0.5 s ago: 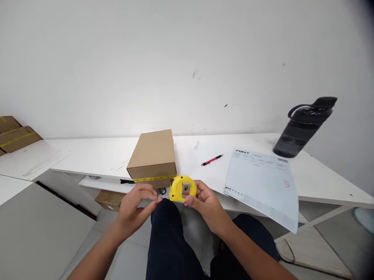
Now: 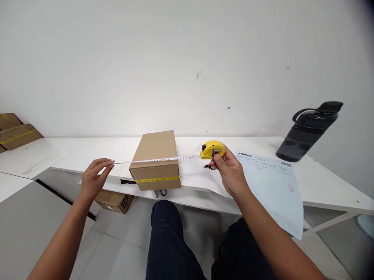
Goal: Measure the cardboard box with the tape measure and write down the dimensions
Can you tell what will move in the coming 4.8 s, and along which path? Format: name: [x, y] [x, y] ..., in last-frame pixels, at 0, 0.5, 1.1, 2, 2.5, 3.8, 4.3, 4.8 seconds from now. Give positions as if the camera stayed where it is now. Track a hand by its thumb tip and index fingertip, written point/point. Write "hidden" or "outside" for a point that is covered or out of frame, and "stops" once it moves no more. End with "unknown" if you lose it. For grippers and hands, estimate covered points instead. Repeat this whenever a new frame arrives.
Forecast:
yellow tape measure: [213, 150] [189, 154] [193, 191] [169, 121] [167, 125] [213, 236] [214, 238] [209, 241]
cardboard box with yellow tape stripe: [156, 159] [156, 159] [156, 159] [156, 159] [156, 159] [156, 159] [156, 159] [147, 148]
left hand: [113, 166]/[116, 163] [133, 172]/[136, 163] [179, 215]/[179, 218] [161, 169]/[161, 168] [166, 164]/[169, 161] [198, 241]/[200, 235] [180, 177]/[180, 155] [137, 150]/[134, 148]
right hand: [214, 155]/[215, 144] [189, 158]/[191, 146] [205, 188]/[194, 175] [170, 122]/[174, 115] [171, 128]/[173, 121] [208, 229]/[211, 228] [215, 231]/[212, 233] [211, 234]/[209, 236]

